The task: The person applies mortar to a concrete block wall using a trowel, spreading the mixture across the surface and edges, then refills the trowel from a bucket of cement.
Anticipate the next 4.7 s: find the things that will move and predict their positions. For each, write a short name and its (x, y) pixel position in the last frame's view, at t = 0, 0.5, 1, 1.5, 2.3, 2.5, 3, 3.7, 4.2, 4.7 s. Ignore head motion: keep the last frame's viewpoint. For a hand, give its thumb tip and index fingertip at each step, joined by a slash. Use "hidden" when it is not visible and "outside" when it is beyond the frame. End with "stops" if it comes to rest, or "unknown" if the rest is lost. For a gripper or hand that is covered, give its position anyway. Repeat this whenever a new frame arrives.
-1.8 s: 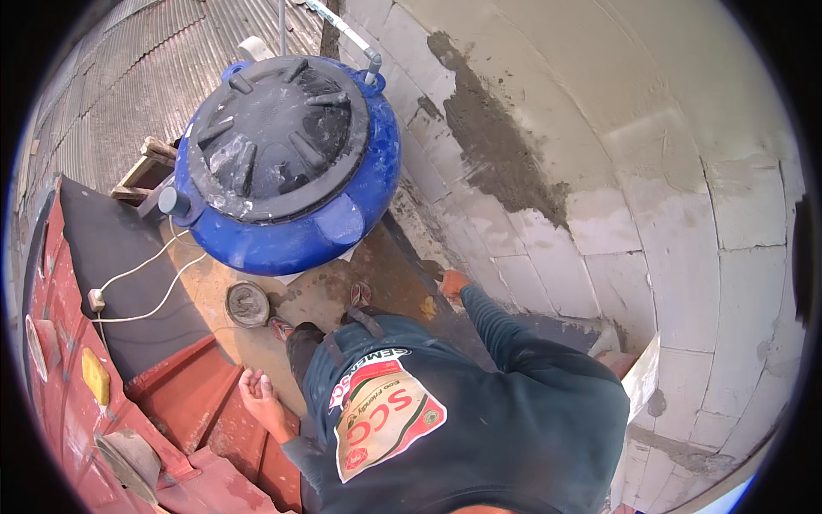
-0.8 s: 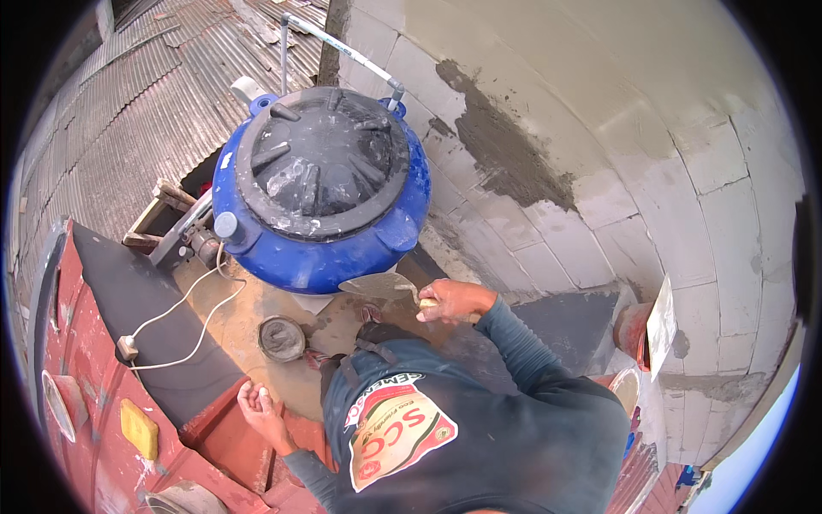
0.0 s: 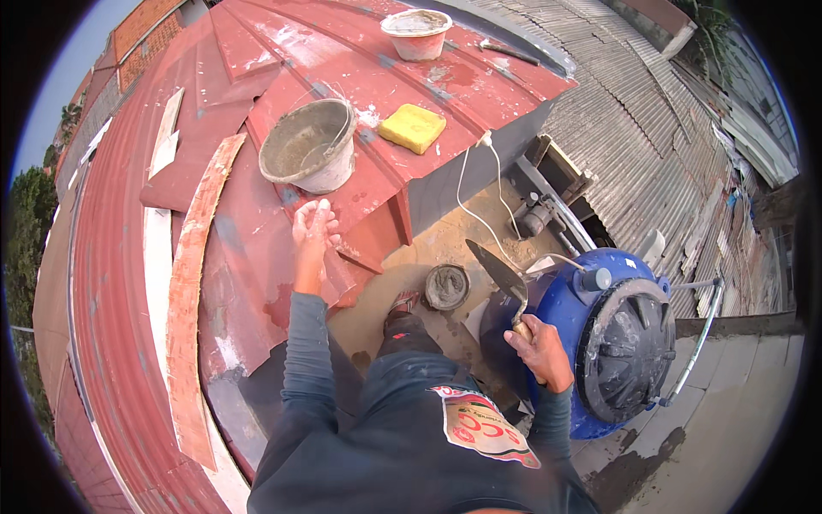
steel trowel with wooden handle: (510, 283) (483, 306) (489, 321) (484, 327) (453, 302) (449, 302) (451, 295) (450, 318) (434, 332) (464, 289)
pale cement-stained bucket with wire handle: (310, 146) (315, 146) (302, 146) (408, 270) (401, 317) (400, 317) (402, 314) (433, 308) (420, 330) (404, 315)
left hand: (326, 204)/(317, 201) (316, 178)/(316, 172) (291, 170)/(295, 178) (378, 325)/(380, 306) (395, 341)/(384, 331) (393, 341)/(381, 332) (391, 337)/(378, 324) (413, 331)/(402, 312) (408, 359)/(400, 345) (395, 341)/(385, 333)
right hand: (510, 333)/(520, 329) (475, 332)/(486, 334) (482, 348)/(490, 346) (475, 347)/(481, 348) (448, 306)/(451, 313) (447, 304)/(446, 313) (454, 309)/(451, 315) (454, 339)/(454, 341) (445, 361)/(451, 354) (465, 307)/(471, 306)

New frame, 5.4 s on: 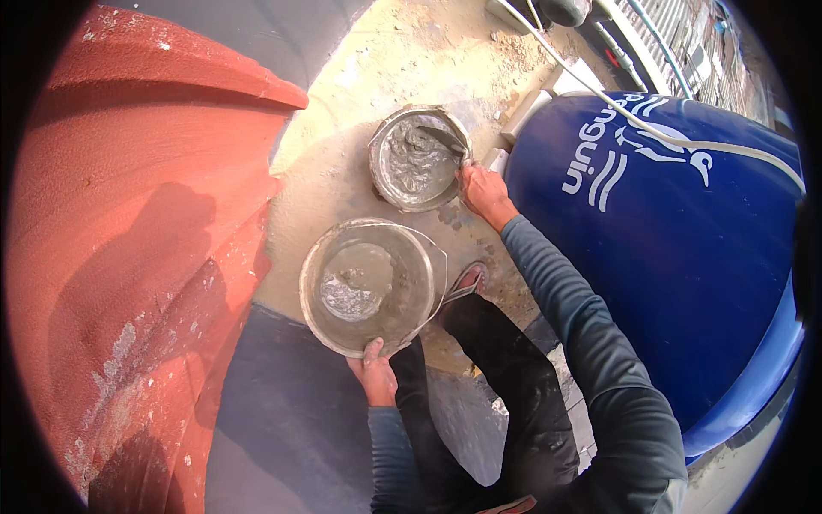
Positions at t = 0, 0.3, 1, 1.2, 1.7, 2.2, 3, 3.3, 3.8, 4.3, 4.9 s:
steel trowel with wooden handle: (452, 144) (434, 183) (468, 246) (475, 311) (592, 505) outside (652, 481) (663, 478) (654, 472) (651, 472) (680, 477)
pale cement-stained bucket with wire handle: (367, 287) (368, 289) (409, 253) (444, 305) (535, 469) (582, 500) (648, 474) (663, 468) (673, 469) (666, 457) (661, 435)
left hand: (380, 342)/(352, 322) (379, 344)/(349, 326) (391, 315)/(350, 283) (428, 379)/(382, 337) outside/(457, 488) outside/(552, 512) (631, 496)/(663, 456) (654, 484)/(683, 443) (667, 479)/(698, 445) (662, 469)/(686, 431) (653, 445)/(665, 417)
right hand: (460, 174)/(465, 175) (437, 190)/(445, 208) (501, 298)/(497, 278) (502, 353)/(511, 344) outside/(579, 511) outside (632, 498)/(629, 497) (645, 497)/(642, 495) (651, 481)/(644, 481) (638, 493)/(630, 487) (667, 498)/(656, 500)

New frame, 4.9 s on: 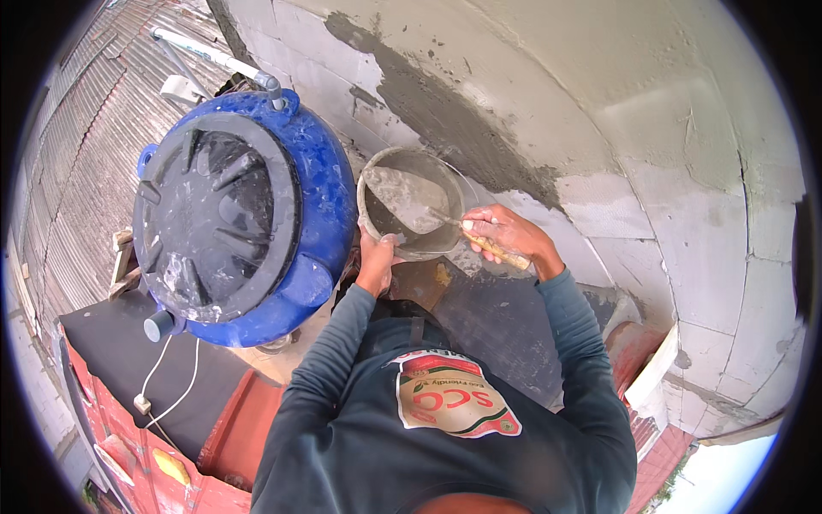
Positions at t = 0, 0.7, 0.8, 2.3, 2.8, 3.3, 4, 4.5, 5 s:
steel trowel with wooden handle: (426, 209) (414, 100) (407, 110) (428, 150) (392, 135) (411, 117) (394, 106) (458, 177) (442, 214)
pale cement-stained bucket with wire handle: (411, 203) (411, 230) (411, 231) (408, 247) (407, 262) (411, 245) (411, 241) (407, 222) (419, 221)
left hand: (395, 238)/(378, 214) (397, 257)/(371, 238) (397, 257)/(373, 238) (386, 274)/(370, 243) (384, 281)/(376, 250) (393, 270)/(371, 243) (392, 268)/(373, 237) (391, 250)/(365, 223) (399, 257)/(373, 215)
right hand: (465, 224)/(469, 237) (440, 130)/(430, 139) (426, 140)/(420, 146) (419, 170)/(428, 160) (387, 161)/(395, 154) (409, 146)/(418, 133) (398, 142)/(410, 129) (484, 214)/(491, 203) (456, 216)/(460, 216)

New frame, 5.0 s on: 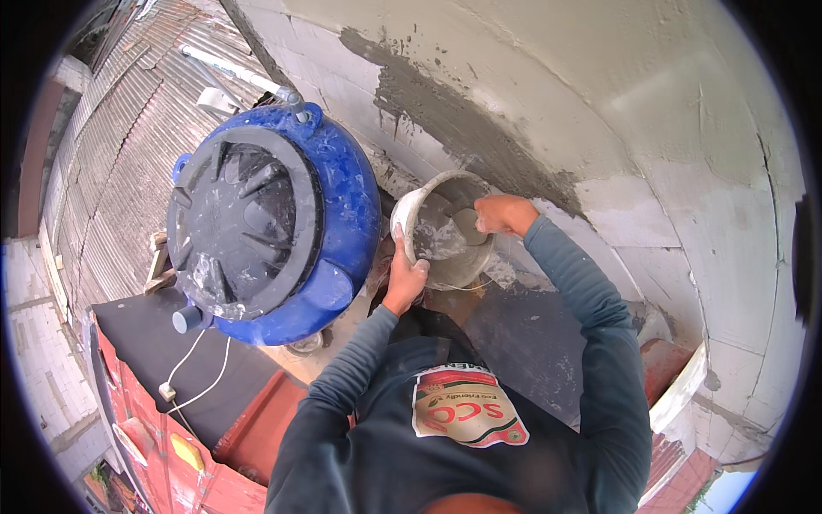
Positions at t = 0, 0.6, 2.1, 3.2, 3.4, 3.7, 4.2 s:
steel trowel with wooden handle: (467, 224) (450, 234) (409, 90) (431, 104) (427, 109) (432, 118) (418, 125)
left hand: (422, 265)/(398, 223) (415, 256)/(394, 221) (426, 268)/(404, 246) (420, 264)/(401, 243) stops
right hand: (481, 225)/(486, 226) (486, 242)/(489, 251) (426, 129)/(426, 134) (427, 144)/(439, 136) (426, 151)/(440, 138) (428, 155)/(440, 150) (418, 154)/(431, 144)

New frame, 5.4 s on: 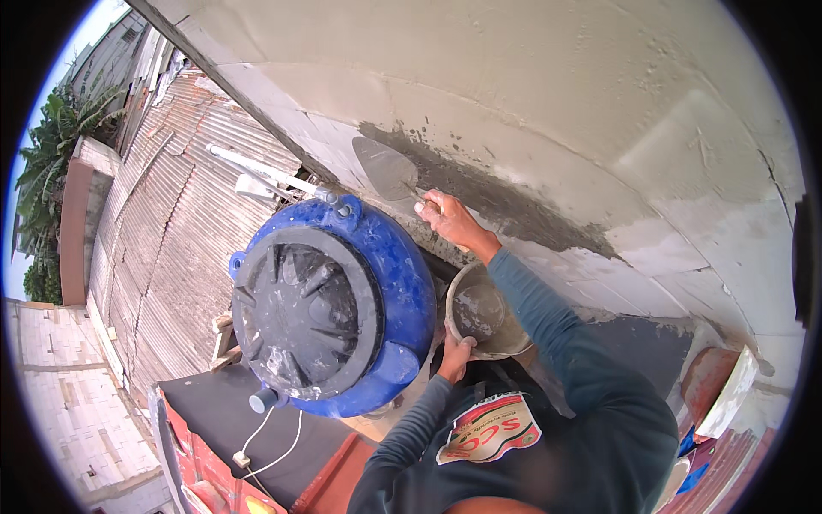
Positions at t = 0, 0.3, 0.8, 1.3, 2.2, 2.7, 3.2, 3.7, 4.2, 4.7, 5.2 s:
steel trowel with wooden handle: (398, 180) (399, 173) (479, 205) (504, 270) (514, 291) (483, 302) (481, 271) (487, 265) (489, 263) (444, 247) (410, 164)
pale cement-stained bucket with wire handle: (491, 310) (487, 323) (496, 312) (495, 293) (492, 292) (470, 283) (470, 265) (476, 267) (476, 270) (483, 285) (487, 289)
left hand: (474, 342)/(459, 315) (474, 355)/(458, 329) (478, 344)/(466, 319) (481, 326)/(464, 300) (482, 328)/(456, 304) (459, 321)/(423, 291) (459, 307)/(441, 277) (465, 305)/(438, 283) (466, 308)/(449, 281) (470, 314)/(451, 289) (477, 320)/(452, 300)
right hand: (419, 204)/(423, 204) (420, 191)/(419, 202) (509, 237)/(508, 236) (523, 289)/(525, 287) (529, 288)/(535, 284) (512, 299)/(525, 306) (513, 277)/(526, 287) (521, 275)/(532, 290) (524, 272)/(536, 288) (476, 248)/(487, 262) (441, 162)/(435, 185)

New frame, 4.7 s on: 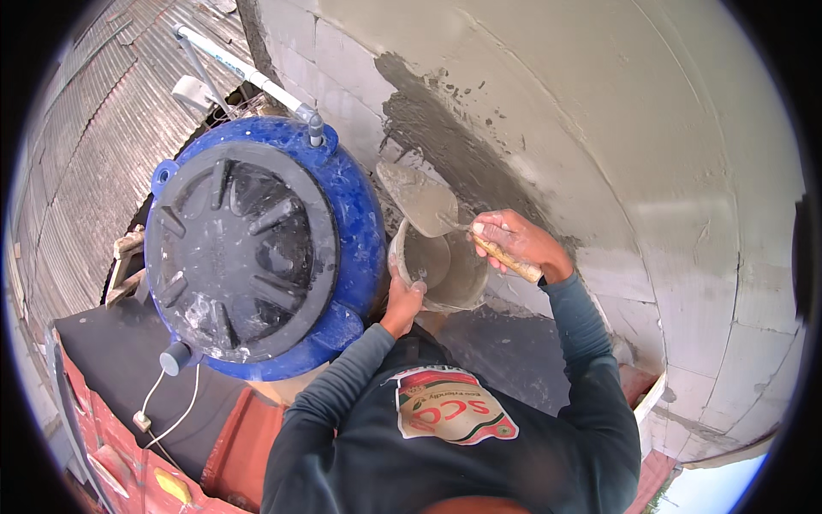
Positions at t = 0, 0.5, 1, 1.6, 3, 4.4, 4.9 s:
steel trowel with wooden handle: (437, 215) (441, 118) (395, 127) (495, 252) (362, 203) (354, 199) (347, 190)
pale cement-stained bucket with wire handle: (439, 260) (439, 264) (432, 282) (436, 266) (395, 315) (389, 315) (389, 314)
left hand: (421, 286)/(402, 255) (424, 293)/(396, 266) (412, 306)/(390, 274) (414, 294)/(394, 262) (381, 339)/(374, 323) (381, 336)/(369, 319) (381, 334)/(369, 316)
right hand: (475, 227)/(476, 243) (481, 132)/(461, 150) (392, 156)/(402, 151) (508, 279)/(514, 269) (364, 213)/(368, 222) (356, 211)/(360, 216) (348, 203)/(351, 207)

